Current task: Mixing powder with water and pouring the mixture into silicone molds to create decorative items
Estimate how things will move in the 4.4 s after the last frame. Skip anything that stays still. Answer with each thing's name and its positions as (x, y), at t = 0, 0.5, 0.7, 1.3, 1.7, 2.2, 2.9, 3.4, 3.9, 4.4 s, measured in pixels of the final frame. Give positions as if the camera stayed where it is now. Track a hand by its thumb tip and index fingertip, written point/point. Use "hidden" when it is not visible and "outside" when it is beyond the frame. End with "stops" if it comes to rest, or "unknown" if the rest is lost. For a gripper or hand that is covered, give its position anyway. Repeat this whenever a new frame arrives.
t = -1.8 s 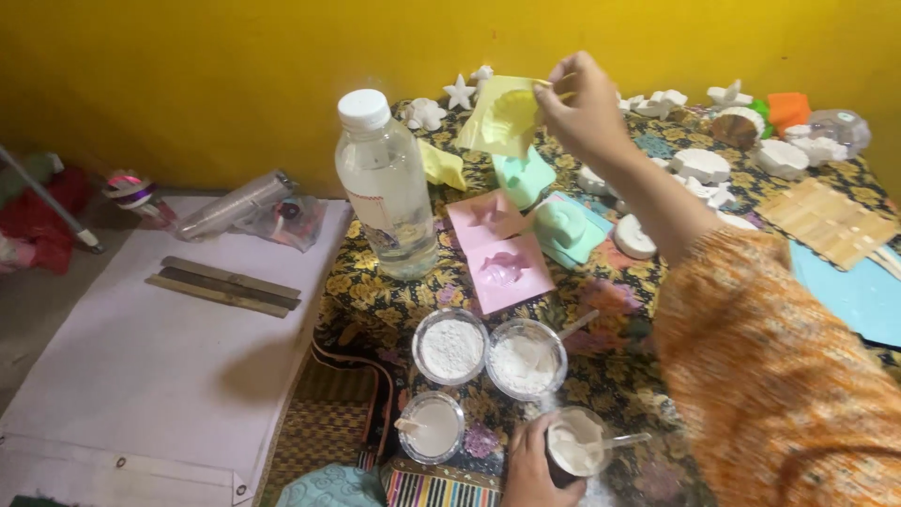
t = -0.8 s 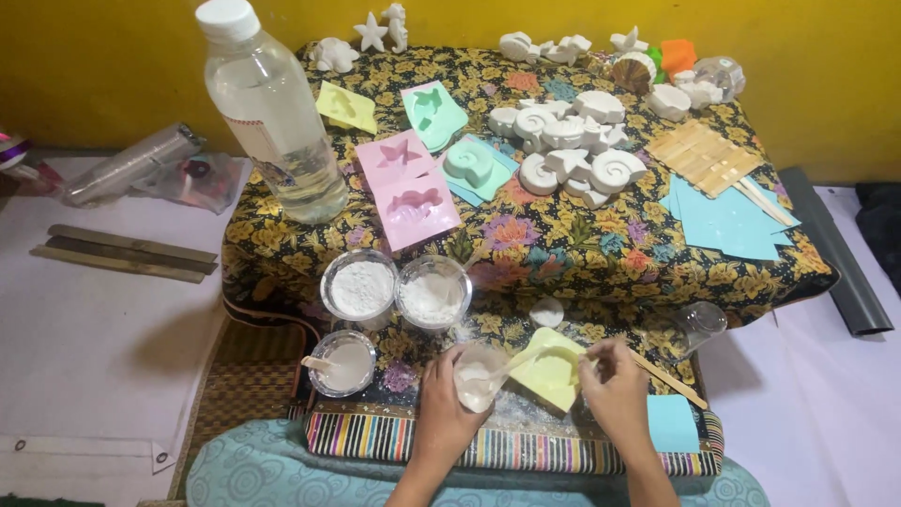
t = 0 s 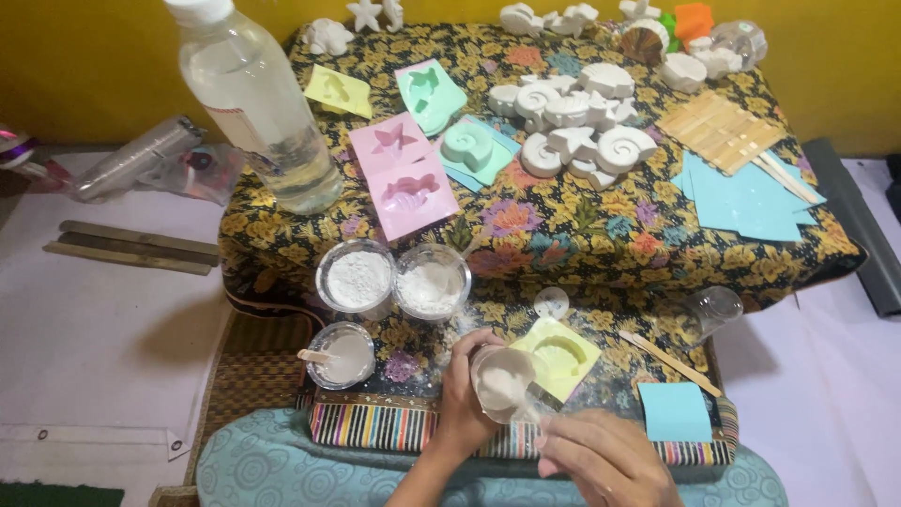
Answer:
clear plastic cup of plaster mixture: (503, 382) (520, 397) (526, 397) (532, 365) (530, 358) (530, 358) (493, 365) (472, 366) (475, 368) (480, 367)
clear plastic spoon: (527, 403) (544, 408) (552, 400) (570, 381) (569, 380) (578, 360) (610, 344) (576, 364) (582, 366) (587, 360)
left hand: (526, 389)/(489, 330) (539, 424)/(522, 346) (537, 397)/(520, 345) (542, 369)/(527, 326) (541, 365)/(515, 314) (546, 382)/(512, 317) (526, 391)/(485, 330) (505, 379)/(459, 342) (505, 380)/(466, 343) (507, 387)/(466, 340)
right hand: (537, 461)/(543, 447) (562, 451)/(560, 431) (563, 431)/(570, 407) (616, 381)/(599, 386) (616, 388)/(603, 387) (634, 363)/(621, 365) (681, 334)/(664, 337) (597, 387)/(592, 383) (610, 384)/(603, 379) (607, 375)/(601, 369)

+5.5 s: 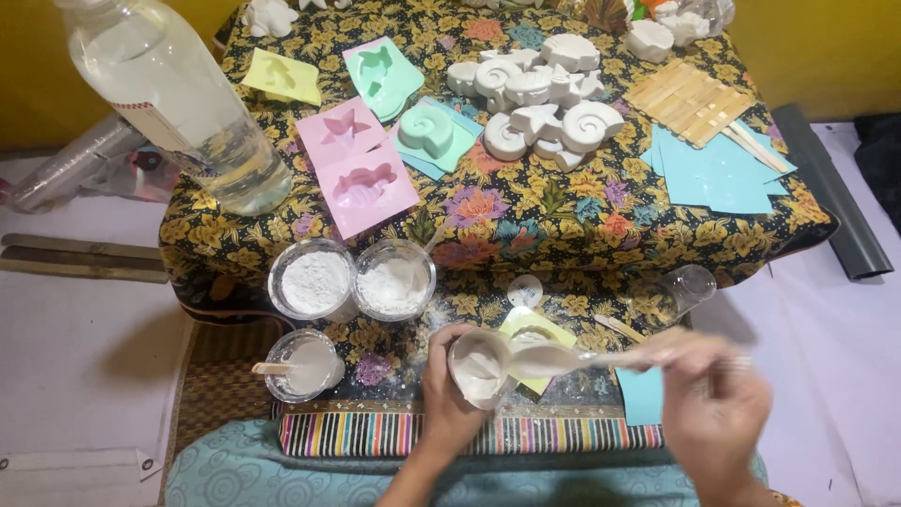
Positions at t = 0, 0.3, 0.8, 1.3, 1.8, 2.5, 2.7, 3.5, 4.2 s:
clear plastic cup of plaster mixture: (480, 369) (476, 383) (496, 399) (497, 391) (505, 369) (493, 357) (494, 358) (472, 358) (442, 366)
clear plastic spoon: (591, 359) (490, 392) (508, 404) (518, 392) (538, 368) (521, 378) (522, 381) (569, 349) (550, 353)
left hand: (518, 378)/(474, 328) (520, 396)/(479, 339) (512, 431)/(510, 359) (521, 382)/(493, 338) (510, 365)/(489, 336) (493, 346)/(471, 319) (479, 348)/(468, 319) (497, 388)/(465, 327) (479, 387)/(438, 339)
right hand: (659, 357)/(672, 371) (515, 438)/(509, 419) (537, 462)/(535, 440) (531, 445)/(537, 425) (580, 364)/(566, 373) (567, 375)/(552, 381) (568, 385)/(556, 386) (628, 356)/(623, 357) (576, 371)/(570, 368)

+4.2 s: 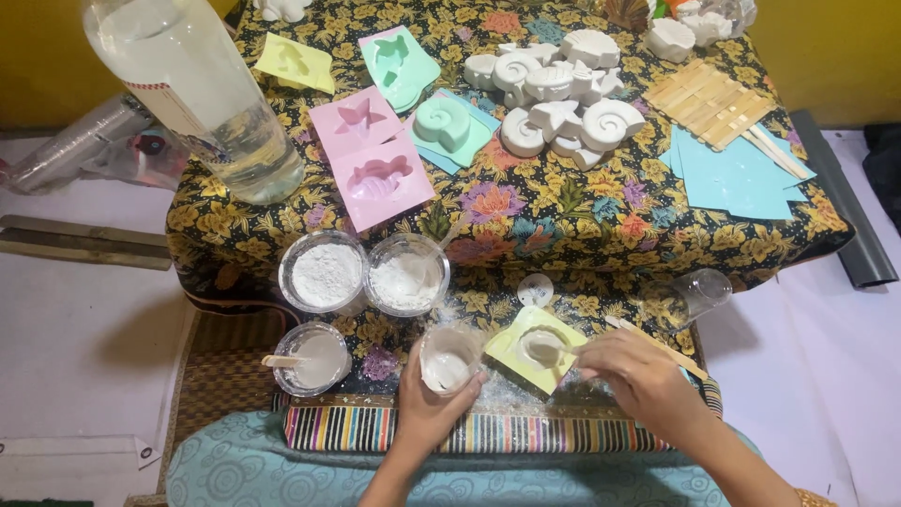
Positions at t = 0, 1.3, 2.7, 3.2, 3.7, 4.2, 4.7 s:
clear plastic cup of plaster mixture: (449, 361) (447, 358) (479, 383) (497, 409) (501, 412) (503, 404) (508, 400)
clear plastic spoon: (560, 351) (561, 352) (558, 400) (518, 438) (536, 442) (524, 426) (522, 415)
left hand: (486, 383)/(446, 333) (484, 379)/(432, 329) (518, 384)/(478, 336) (534, 422)/(494, 352) (528, 424)/(505, 360) (523, 404)/(500, 356) (527, 388)/(506, 349)
right hand: (586, 370)/(581, 366) (605, 355)/(584, 347) (711, 437)/(674, 427) (538, 481)/(545, 471) (564, 494)/(564, 476) (552, 479)/(546, 466) (537, 476)/(539, 458)

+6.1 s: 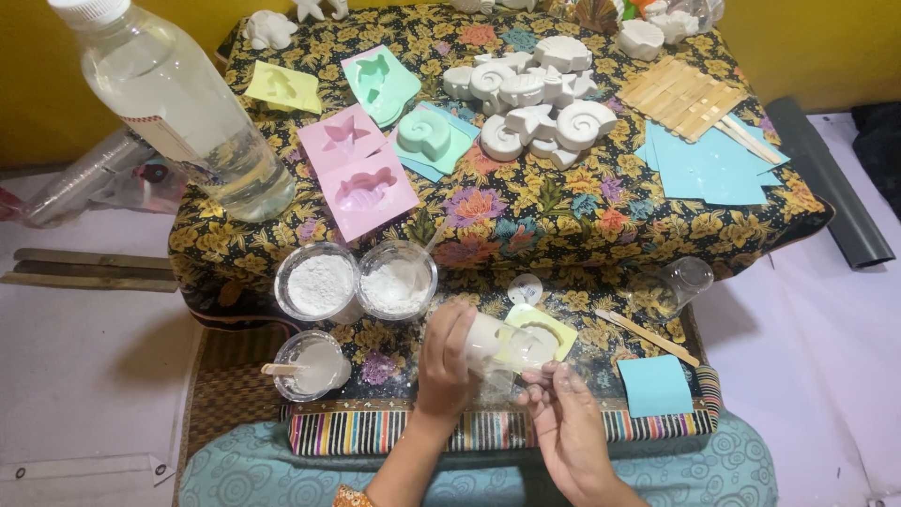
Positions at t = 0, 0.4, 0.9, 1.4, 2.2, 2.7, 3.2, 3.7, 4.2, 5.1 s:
clear plastic cup of plaster mixture: (491, 348) (493, 346) (495, 353) (497, 347) (442, 354) (447, 357) (453, 361) (457, 364) (453, 370) (485, 396)
clear plastic spoon: (518, 368) (524, 375) (524, 379) (530, 357) (563, 355) (565, 348) (564, 347) (568, 347) (570, 348) (501, 437)
left hand: (488, 348)/(473, 310) (502, 341)/(477, 299) (508, 344)/(476, 312) (487, 347)/(478, 306) (480, 368)/(443, 330) (480, 369)/(445, 331) (485, 379)/(442, 327) (482, 391)/(443, 327) (481, 383)/(445, 333) (519, 390)/(475, 343)
right hand: (564, 372)/(547, 366) (574, 388)/(557, 386) (582, 384)/(563, 384) (589, 366)/(574, 361) (611, 388)/(600, 379) (621, 374)/(599, 363) (607, 372)/(596, 366) (608, 371)/(599, 365) (623, 371)/(605, 364) (525, 493)/(523, 460)

